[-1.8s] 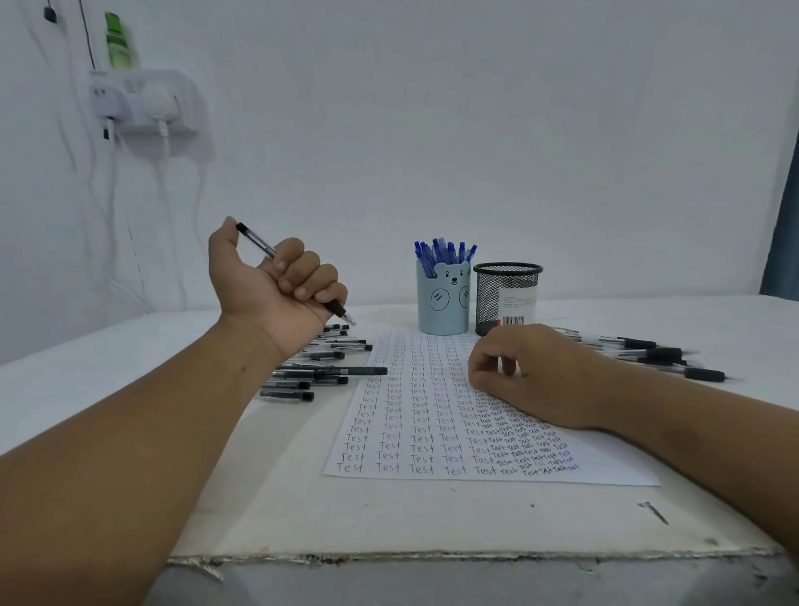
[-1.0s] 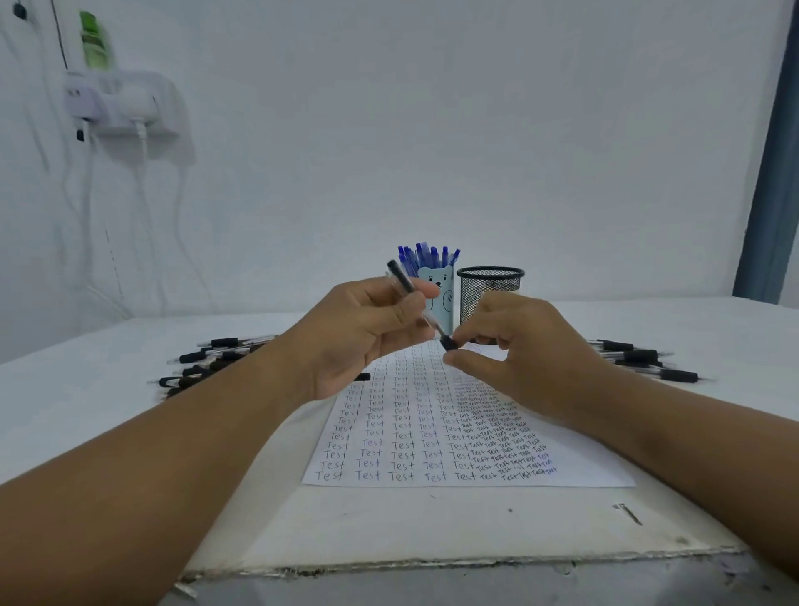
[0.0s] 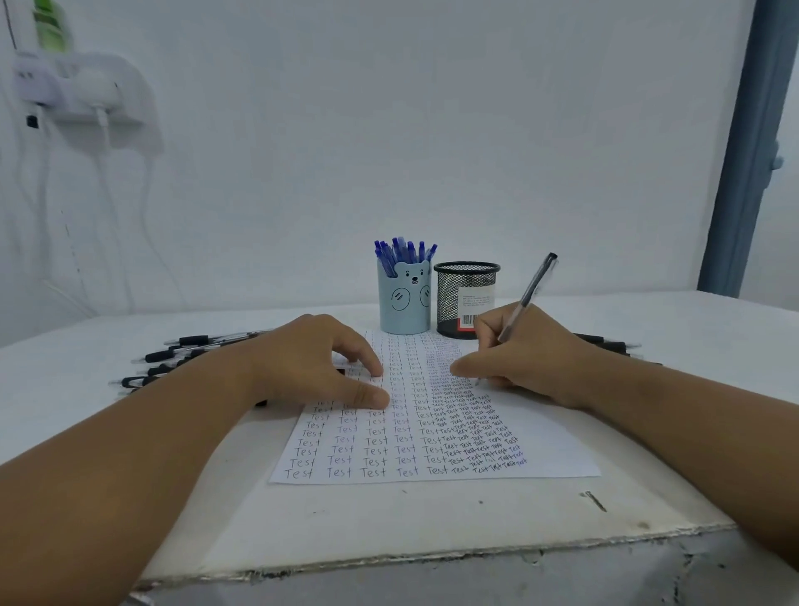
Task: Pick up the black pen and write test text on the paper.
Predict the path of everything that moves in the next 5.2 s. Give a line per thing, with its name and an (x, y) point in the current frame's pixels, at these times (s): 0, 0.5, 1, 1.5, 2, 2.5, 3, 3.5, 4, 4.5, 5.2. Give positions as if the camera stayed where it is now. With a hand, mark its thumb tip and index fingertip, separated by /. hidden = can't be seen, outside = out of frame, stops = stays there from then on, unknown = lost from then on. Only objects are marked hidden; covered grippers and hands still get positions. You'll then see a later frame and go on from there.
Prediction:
black retractable pen: (518, 312) (512, 315) (511, 316) (512, 315) (513, 314) (514, 313) (524, 309) (498, 281) (479, 311) (542, 329) hidden
left hand: (394, 402)/(388, 373) (395, 402)/(387, 375) (394, 399)/(386, 374) (394, 400)/(387, 375) (393, 400)/(387, 376) (394, 399)/(386, 376) (394, 398)/(387, 375) (393, 398)/(386, 375) (393, 398)/(387, 375) (395, 397)/(388, 376) (368, 343)/(358, 347)
right hand: (451, 370)/(495, 361) (465, 370)/(494, 364) (464, 371)/(497, 368) (468, 370)/(501, 361) (467, 374)/(501, 364) (469, 371)/(499, 363) (453, 337)/(503, 355) (479, 276)/(476, 286) (465, 311)/(475, 337) (550, 327)/(533, 330) (440, 359)/(439, 364)

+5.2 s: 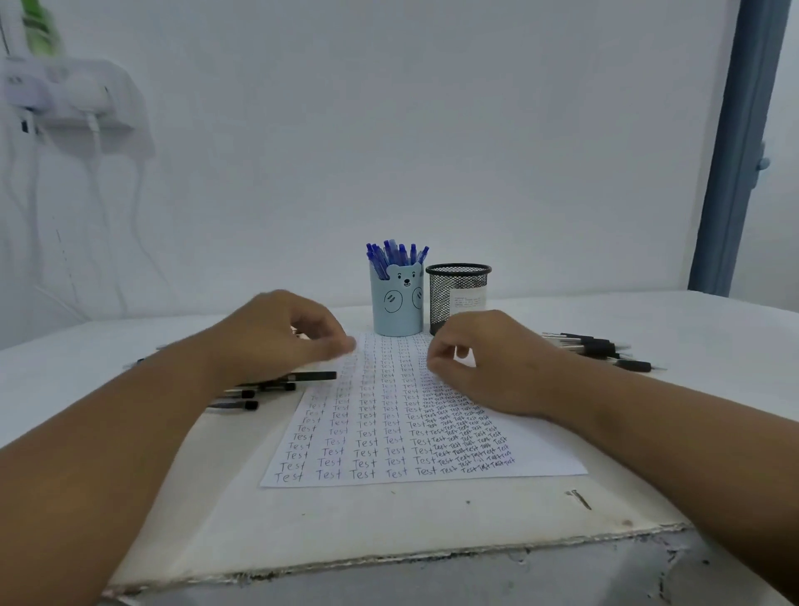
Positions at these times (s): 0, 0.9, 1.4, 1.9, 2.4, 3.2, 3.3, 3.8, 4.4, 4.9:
black retractable pen: hidden (261, 343) (268, 283) (273, 288) (380, 308) (509, 308) (507, 310) (497, 315) stops
left hand: (359, 346)/(350, 350) (279, 349)/(269, 346) (261, 257)/(296, 283) (226, 231)/(253, 280) (336, 263)/(368, 292) (382, 390)/(376, 375) stops
right hand: (431, 361)/(431, 366) (428, 373)/(429, 380) (427, 373)/(429, 379) (426, 373)/(429, 380) (408, 352)/(415, 332) (438, 351)/(482, 358) (439, 348)/(473, 357) (455, 366)/(481, 368) stops

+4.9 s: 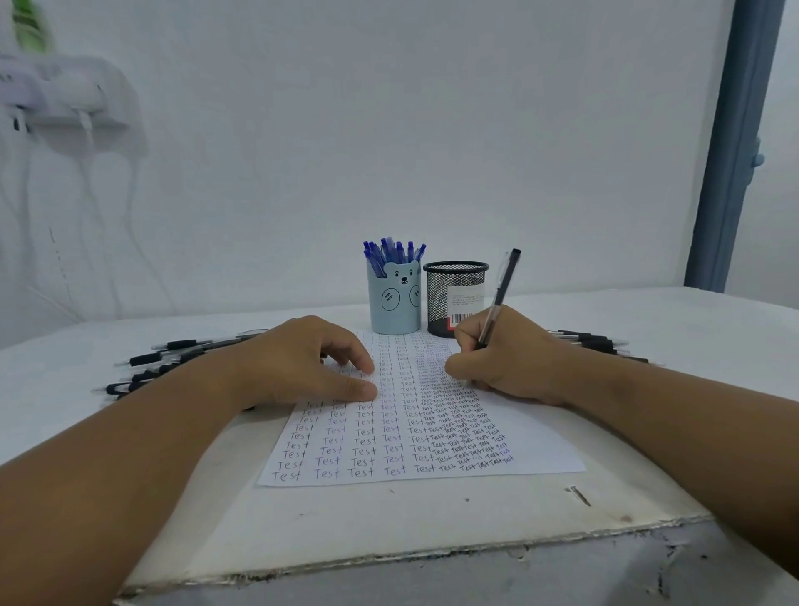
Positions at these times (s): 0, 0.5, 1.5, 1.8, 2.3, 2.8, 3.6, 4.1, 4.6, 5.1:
black retractable pen: (493, 312) (493, 312) (490, 310) (512, 294) (486, 295) (485, 301) (520, 329) hidden hidden hidden
black retractable pen: hidden hidden hidden hidden hidden hidden hidden (270, 358) (268, 354) (264, 268)
left hand: (380, 395)/(377, 374) (381, 392)/(380, 372) (382, 393)/(379, 372) (380, 392)/(377, 374) (380, 393)/(378, 374) (380, 393)/(377, 373) (379, 394)/(375, 375) (261, 324)/(278, 319) (285, 358)/(285, 354) (254, 270)/(279, 263)
right hand: (450, 365)/(481, 365) (450, 366)/(482, 365) (454, 365)/(485, 364) (461, 274)/(478, 340) (469, 286)/(471, 307) (473, 294)/(465, 310) (506, 329)/(484, 322) (421, 370)/(415, 372) stops

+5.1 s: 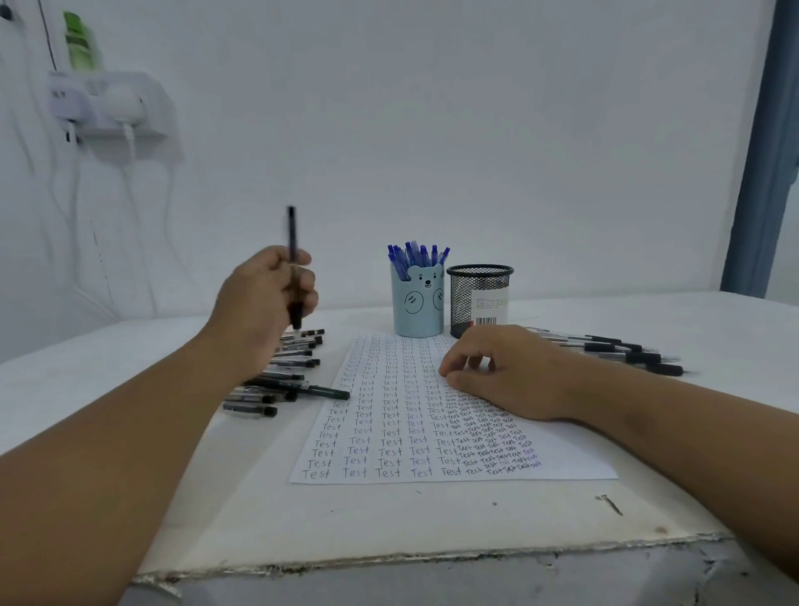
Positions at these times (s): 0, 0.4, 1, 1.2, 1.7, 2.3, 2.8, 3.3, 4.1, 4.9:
black retractable pen: (293, 271) (307, 298) (399, 307) (412, 313) (536, 308) (518, 315) (516, 316) (517, 316) (516, 313) (523, 287)
left hand: (283, 273)/(308, 266) (268, 236)/(285, 296) (355, 266)/(395, 295) (372, 274)/(420, 296) (413, 370)/(407, 360) (409, 387)/(403, 374) stops
right hand: (446, 375)/(440, 375) (445, 375)/(439, 375) (434, 347)/(441, 332) (444, 344)/(451, 338) (474, 352)/(504, 356) (473, 362)/(502, 372) (471, 363)/(502, 373) (474, 360)/(505, 368) (479, 358)/(513, 362) (475, 292)/(508, 308)

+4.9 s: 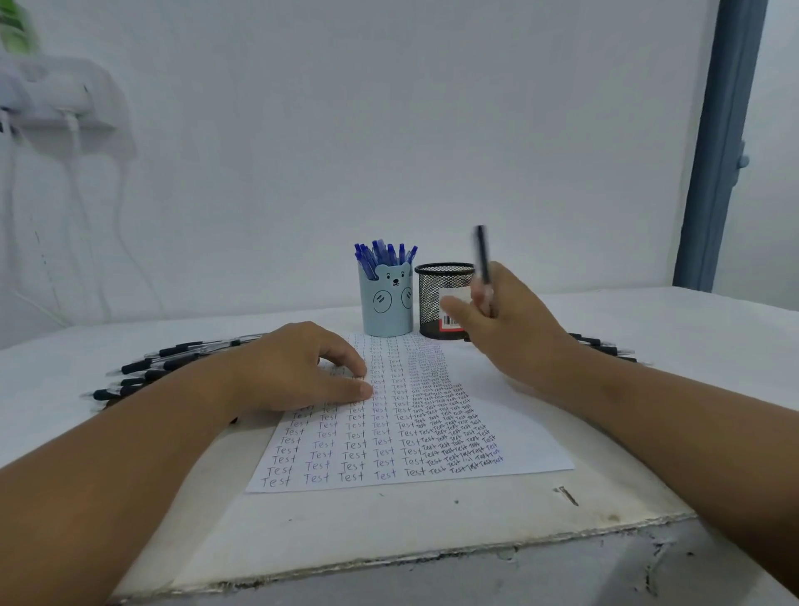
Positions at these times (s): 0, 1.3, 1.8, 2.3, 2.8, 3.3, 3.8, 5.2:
black retractable pen: (487, 285) (522, 327) hidden hidden hidden hidden hidden hidden
black retractable pen: hidden hidden hidden (205, 346) (236, 342) (277, 306) (310, 312) (485, 312)
left hand: (376, 389)/(371, 376) (378, 387)/(371, 373) (347, 351)/(349, 356) (278, 350)/(278, 365) (275, 334)/(279, 340) (235, 255)/(234, 261) (260, 283)/(256, 271) (381, 390)/(376, 377)
right hand: (440, 291)/(473, 306) (540, 323)/(518, 322) (426, 346)/(420, 351) (420, 364)/(413, 369) (419, 364)/(413, 370) (418, 364)/(413, 369) (414, 344)/(407, 332) (453, 359)/(468, 363)

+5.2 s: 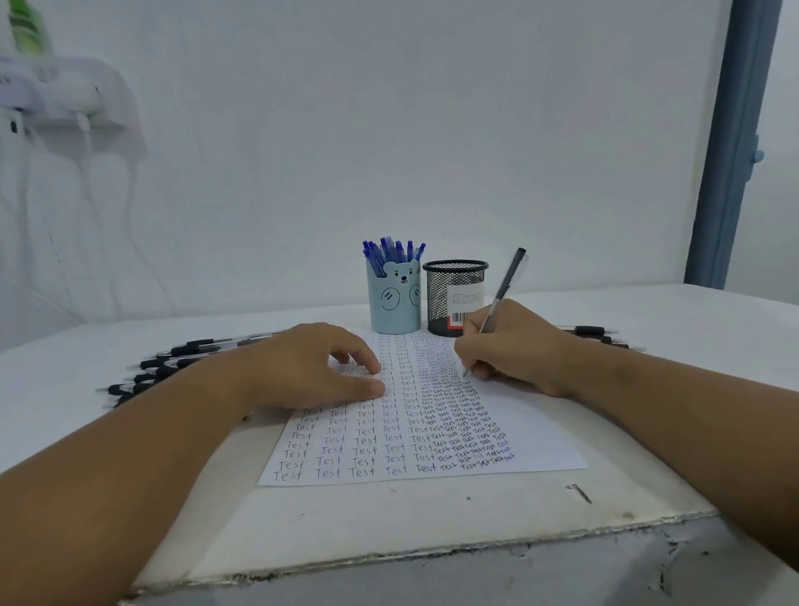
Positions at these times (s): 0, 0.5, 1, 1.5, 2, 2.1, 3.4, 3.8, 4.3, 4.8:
black retractable pen: (494, 309) (494, 311) (494, 310) (494, 309) (491, 308) (492, 308) (485, 293) (492, 289) (544, 319) hidden
left hand: (391, 387)/(385, 373) (389, 388)/(384, 374) (390, 387)/(385, 372) (390, 388)/(384, 375) (390, 386)/(386, 373) (390, 387)/(386, 374) (390, 391)/(386, 376) (391, 391)/(385, 375) (389, 390)/(385, 375) (341, 340)/(345, 345)
right hand: (462, 356)/(478, 360) (463, 358)/(477, 362) (463, 357)/(479, 363) (459, 355)/(477, 363) (460, 355)/(480, 360) (464, 355)/(482, 362) (465, 280)/(472, 293) (471, 284)/(479, 293) (555, 318)/(527, 314) (488, 301)/(472, 308)

